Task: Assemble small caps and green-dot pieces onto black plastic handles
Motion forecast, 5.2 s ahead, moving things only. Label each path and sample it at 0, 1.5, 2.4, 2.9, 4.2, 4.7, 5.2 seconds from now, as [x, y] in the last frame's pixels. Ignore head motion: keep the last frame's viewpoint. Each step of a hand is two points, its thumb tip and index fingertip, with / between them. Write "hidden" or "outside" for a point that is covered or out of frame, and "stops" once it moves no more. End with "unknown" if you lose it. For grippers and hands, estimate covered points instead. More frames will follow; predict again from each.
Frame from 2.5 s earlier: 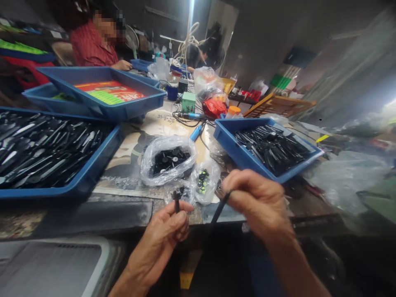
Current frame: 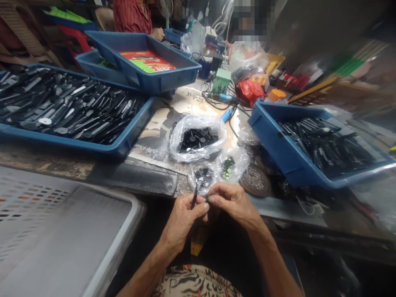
black plastic handle with narrow tip: [194, 199] [196, 212] [202, 215] [203, 219] [201, 227] [210, 241] [210, 217]
black plastic handle with round end: [209, 200] [211, 215] [211, 215] [209, 218] [208, 216] [208, 247] hidden
left hand: [208, 204]/[208, 209] [210, 219]/[208, 227] [208, 217]/[208, 227] [205, 218]/[208, 229] [208, 216]/[208, 221] [221, 220]/[217, 221] [215, 213]/[210, 220]
right hand: [209, 197]/[209, 201] [215, 213]/[216, 219] [213, 214]/[218, 222] [210, 213]/[215, 223] [213, 207]/[210, 214] [218, 213]/[215, 214] [220, 207]/[216, 207]

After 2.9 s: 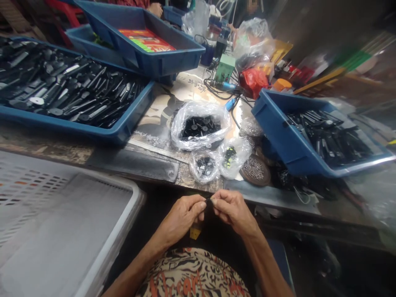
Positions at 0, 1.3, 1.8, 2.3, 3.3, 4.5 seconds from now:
black plastic handle with narrow tip: [204, 205] [202, 211] [211, 224] [211, 203] [207, 204] [212, 200]
black plastic handle with round end: [210, 204] [209, 202] [209, 230] hidden hidden hidden
left hand: [206, 203]/[209, 214] [210, 201]/[209, 206] [222, 205]/[218, 206] [216, 198]/[211, 205] [212, 199]/[208, 206] [214, 196]/[210, 201]
right hand: [211, 198]/[215, 208] [214, 193]/[211, 200] [219, 199]/[216, 200] [221, 193]/[217, 194] [207, 123]/[202, 124] [221, 181]/[219, 186]

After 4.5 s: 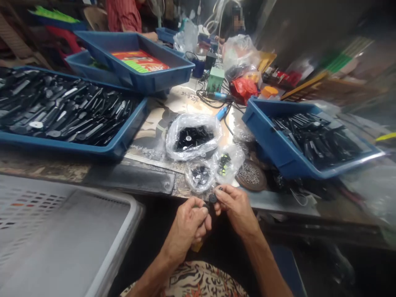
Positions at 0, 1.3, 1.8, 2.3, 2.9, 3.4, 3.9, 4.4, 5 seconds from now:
black plastic handle with narrow tip: [208, 210] [214, 224] [216, 227] [214, 223] [214, 228] [215, 222] [208, 204] [213, 206] [214, 207]
small black round cap with stem: [212, 198] [220, 219] [220, 223] [216, 219] [216, 223] [218, 219] [211, 201] [216, 203] [217, 204]
left hand: [209, 206]/[207, 211] [214, 227]/[216, 230] [210, 234]/[215, 235] [218, 228]/[217, 227] [221, 228]/[215, 229] [221, 225]/[215, 226] [212, 209]/[210, 211] [216, 208]/[212, 209] [218, 208]/[214, 211]
right hand: [216, 190]/[215, 195] [223, 217]/[218, 217] [220, 221]/[217, 221] [219, 216]/[217, 217] [218, 214]/[218, 220] [218, 212]/[218, 219] [234, 186]/[230, 185] [255, 174]/[248, 174] [249, 173]/[246, 176]

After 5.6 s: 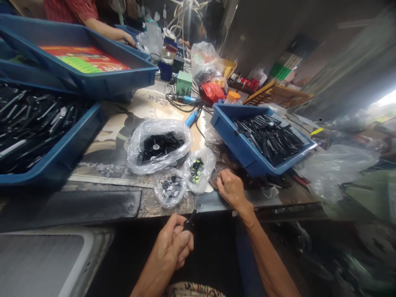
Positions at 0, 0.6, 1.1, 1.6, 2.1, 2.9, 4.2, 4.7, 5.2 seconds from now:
black plastic handle with narrow tip: [189, 224] [189, 223] [189, 219] [182, 220] [182, 222] [188, 231] [181, 232] [182, 235] [186, 245]
black plastic handle with round end: hidden hidden hidden hidden hidden hidden [180, 239] [179, 243] [182, 251]
small black round cap with stem: [191, 220] [191, 219] [191, 214] [184, 216] [184, 217] [190, 226] [184, 224] [185, 228] [190, 238]
left hand: [192, 226]/[190, 230] [192, 226]/[190, 229] [192, 221]/[189, 223] [186, 223]/[185, 225] [183, 228]/[185, 226] [192, 237]/[189, 238] [180, 227]/[180, 223] [180, 231]/[179, 228] [185, 236]/[184, 234]
right hand: [221, 177]/[219, 179] [223, 176]/[219, 178] [219, 185]/[217, 184] [190, 222]/[189, 223] [191, 225]/[188, 228] [191, 227]/[190, 225] [186, 225]/[187, 228] [186, 229]/[190, 235] [191, 239]/[195, 241]

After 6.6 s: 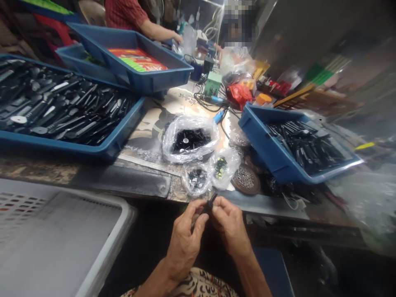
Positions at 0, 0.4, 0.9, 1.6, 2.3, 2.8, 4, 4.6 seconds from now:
black plastic handle with narrow tip: [209, 206] [204, 201] [204, 197] [202, 195] [199, 190] [202, 194] stops
small black round cap with stem: [211, 202] [206, 197] [206, 194] [204, 192] [201, 185] [203, 189] stops
left hand: [204, 216]/[207, 205] [203, 207]/[203, 200] [202, 202]/[203, 198] [201, 199]/[202, 195] [199, 194]/[199, 191] [200, 199]/[201, 193] [200, 202]/[202, 198] [197, 202]/[202, 198]
right hand: [211, 206]/[214, 213] [207, 201]/[209, 207] [226, 180]/[225, 185] [222, 168]/[219, 170] [210, 206]/[204, 202] [208, 204]/[206, 195] [205, 202]/[206, 196] [204, 201]/[203, 198]

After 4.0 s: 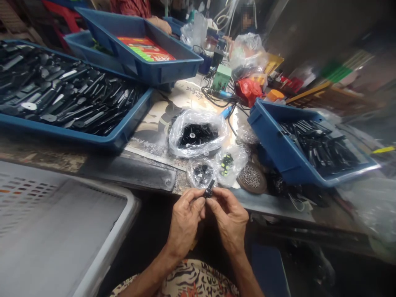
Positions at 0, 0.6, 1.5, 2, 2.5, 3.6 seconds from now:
black plastic handle with narrow tip: [208, 191] [206, 192] [208, 184] [210, 178] [200, 184] [198, 183]
small black round cap with stem: [210, 187] [208, 187] [210, 179] [211, 173] [204, 165] [203, 165]
small green-dot piece: [209, 194] [209, 193] hidden hidden [206, 170] [204, 170]
left hand: [206, 198]/[208, 194] [203, 198]/[208, 194] [204, 189]/[210, 183] [209, 180]/[211, 179] [203, 171]/[205, 173] [201, 172]/[205, 171]
right hand: [210, 198]/[213, 192] [210, 197]/[209, 194] [215, 182]/[211, 198] [216, 169]/[215, 192] [209, 161]/[213, 186] [209, 175]/[206, 166]

